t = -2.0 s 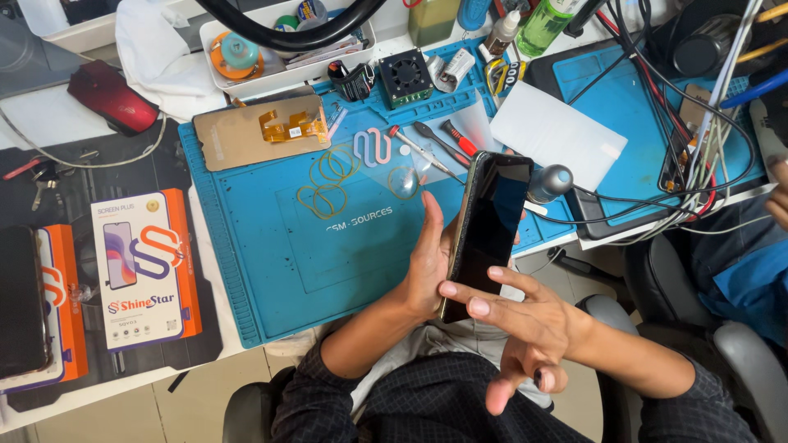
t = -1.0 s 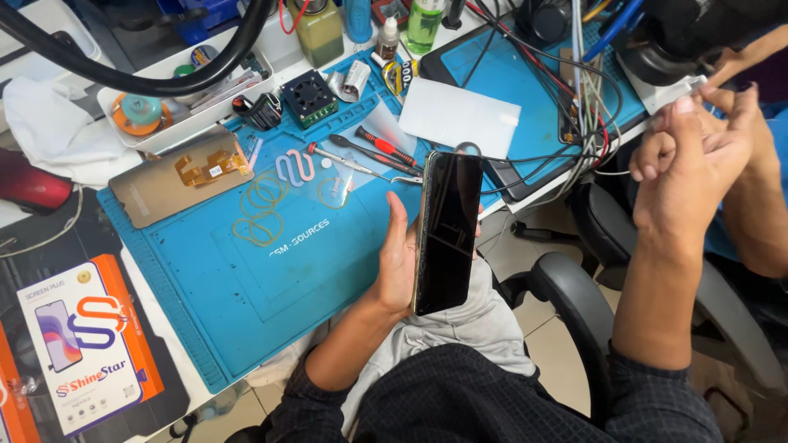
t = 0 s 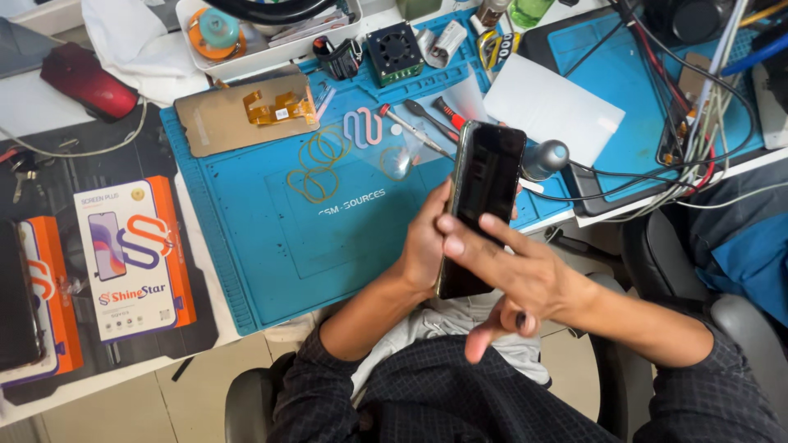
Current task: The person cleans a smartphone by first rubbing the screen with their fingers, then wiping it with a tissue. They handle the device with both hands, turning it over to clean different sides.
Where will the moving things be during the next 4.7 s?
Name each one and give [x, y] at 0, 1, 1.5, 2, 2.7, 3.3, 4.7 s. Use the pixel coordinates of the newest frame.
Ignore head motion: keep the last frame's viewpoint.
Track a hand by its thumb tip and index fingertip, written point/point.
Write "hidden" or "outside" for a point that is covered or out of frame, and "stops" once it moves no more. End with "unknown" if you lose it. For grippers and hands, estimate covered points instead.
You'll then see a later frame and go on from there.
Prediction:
black smartphone with gold-edged frame: [481, 209] [467, 193] [465, 194] [434, 179] [390, 189] [432, 190] [452, 209]
left hand: [446, 172]/[502, 178] [432, 166]/[480, 178] [430, 162]/[478, 175] [381, 161]/[441, 145] [322, 183]/[371, 124] [361, 157]/[449, 135] [398, 152]/[479, 158]
right hand: [466, 362]/[535, 316] [484, 372]/[530, 356] [477, 348]/[503, 316] [461, 365]/[492, 326] [514, 304]/[585, 266] [550, 362]/[621, 303] [563, 386]/[568, 340]

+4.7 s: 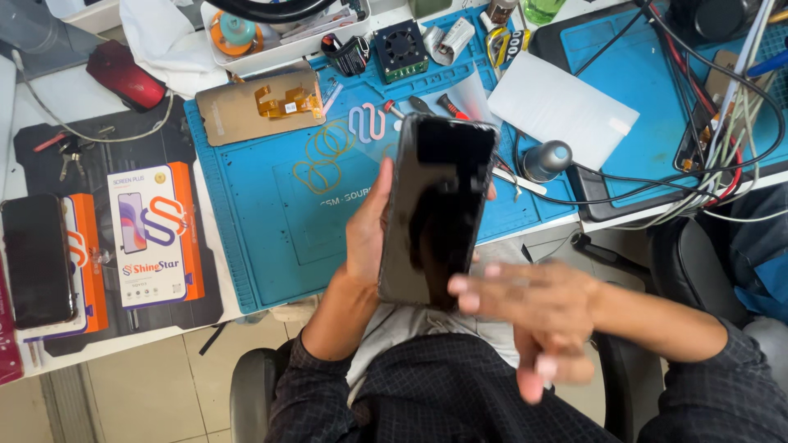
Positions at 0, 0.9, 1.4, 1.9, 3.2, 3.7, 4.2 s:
black smartphone with gold-edged frame: [436, 212] [450, 252] [440, 246] [444, 244] [362, 183] [352, 195] [344, 195]
left hand: [383, 154]/[464, 160] [389, 211]/[476, 210] [385, 193]/[478, 198] [387, 194]/[477, 198] [297, 202]/[358, 150] [291, 235]/[335, 171] [289, 241]/[320, 171]
right hand: [532, 395]/[528, 350] [549, 335]/[676, 284] [543, 313]/[650, 256] [534, 295]/[628, 225] [459, 343]/[496, 283] [450, 354]/[504, 309] [452, 399]/[471, 356]

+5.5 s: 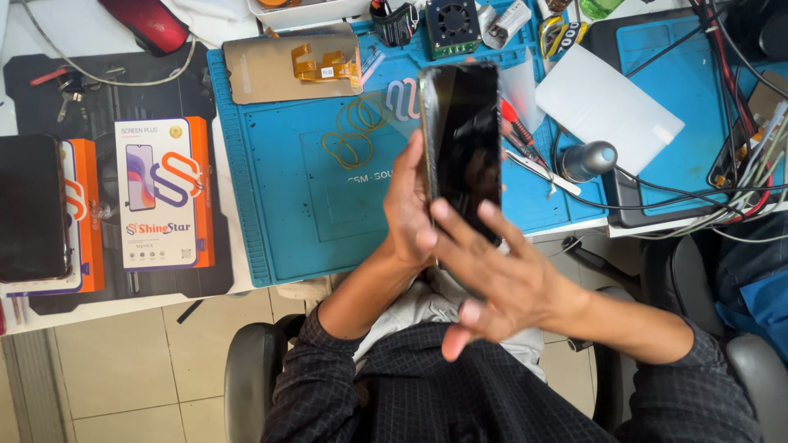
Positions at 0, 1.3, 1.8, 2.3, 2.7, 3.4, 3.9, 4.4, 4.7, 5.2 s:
black smartphone with gold-edged frame: [463, 154] [478, 188] [482, 169] [376, 135] [405, 169] [389, 199] [396, 201] stops
left hand: [407, 136]/[476, 120] [447, 155]/[503, 126] [394, 127]/[504, 129] [330, 144]/[305, 86] [396, 200]/[316, 137] [377, 245]/[331, 170] [384, 250]/[335, 169] [452, 159]/[449, 51] [504, 162]/[517, 56] [437, 166]/[427, 67]
right hand: [446, 360]/[468, 302] [440, 286]/[478, 155] [449, 359]/[478, 268] [593, 240]/[614, 182] [547, 192]/[536, 176] [492, 155]/[489, 144] [480, 129]/[470, 112] [506, 196]/[463, 99] [590, 173]/[545, 49] [511, 143]/[439, 44]

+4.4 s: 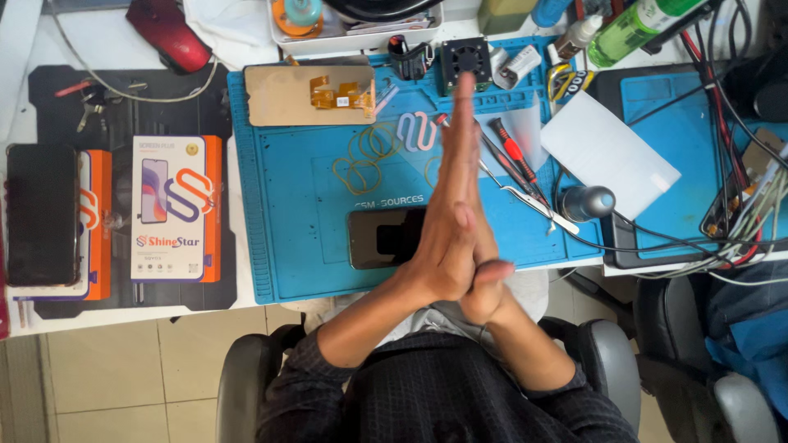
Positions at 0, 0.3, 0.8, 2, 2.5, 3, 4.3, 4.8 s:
left hand: [458, 217]/[460, 109] [506, 222]/[523, 118] [443, 220]/[438, 119] [406, 189]/[414, 113] [402, 197]/[416, 115] [408, 189]/[417, 115] [407, 192]/[423, 110] [427, 201]/[442, 120]
right hand: [506, 252]/[470, 148] [586, 242]/[550, 111] [514, 206]/[450, 96] [467, 198]/[430, 124] [469, 194]/[435, 119] [461, 207]/[422, 129] [470, 208]/[424, 126] [474, 204]/[451, 112]

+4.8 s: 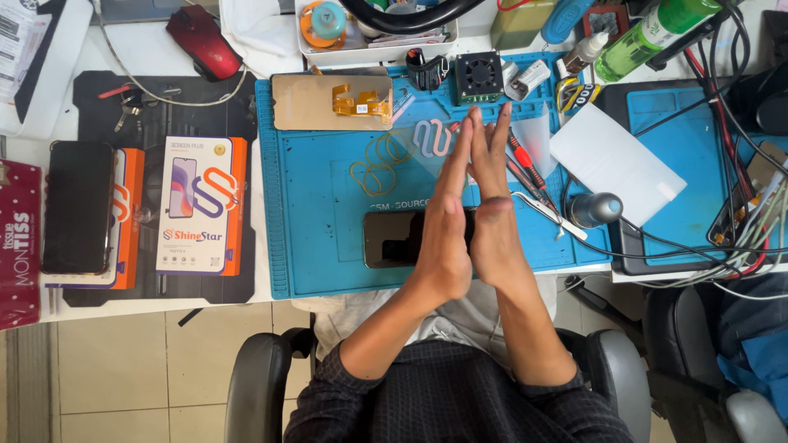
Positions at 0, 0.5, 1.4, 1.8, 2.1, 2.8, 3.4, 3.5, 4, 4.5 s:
left hand: [448, 199]/[462, 126] [471, 204]/[489, 125] [465, 198]/[473, 126] [446, 144]/[452, 142] [453, 154]/[462, 132] [434, 148]/[424, 113] [447, 151]/[451, 139] [430, 143]/[454, 138] [422, 131]/[453, 129] [434, 142]/[441, 155]
right hand: [492, 204]/[471, 118] [463, 193]/[497, 117] [465, 205]/[482, 125] [493, 242]/[453, 150] [508, 222]/[454, 144] [577, 217]/[499, 129] [521, 226]/[530, 134] [481, 255]/[517, 154] [462, 261]/[507, 157] [493, 246]/[522, 140]

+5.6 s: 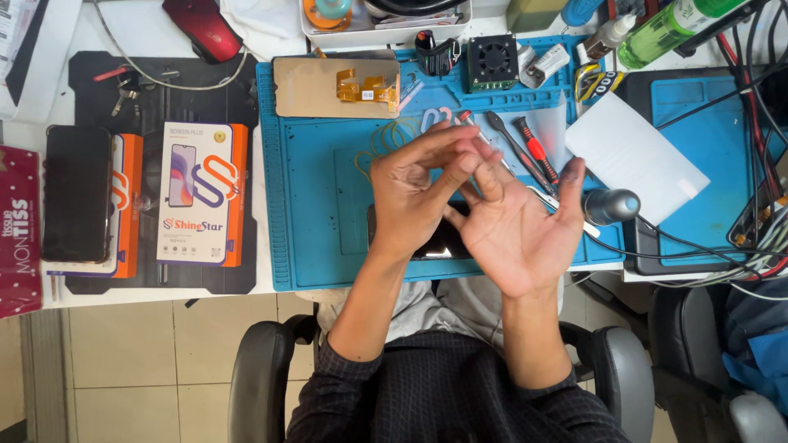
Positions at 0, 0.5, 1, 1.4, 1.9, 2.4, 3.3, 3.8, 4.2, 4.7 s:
left hand: [474, 157]/[477, 131] [433, 134]/[450, 132] [451, 131]/[471, 133] [445, 131]/[465, 130] [433, 128]/[445, 118] [469, 137]/[491, 144] [453, 134]/[476, 138] [447, 136]/[470, 141] [469, 150]/[443, 103] [473, 152]/[483, 139]
right hand: [586, 161]/[466, 134] [581, 163]/[460, 155] [567, 185]/[471, 135] [559, 199]/[481, 131] [509, 222]/[491, 131] [508, 242]/[466, 144] [493, 228]/[454, 145] [482, 224]/[450, 151] [588, 190]/[543, 109] [612, 184]/[549, 114]

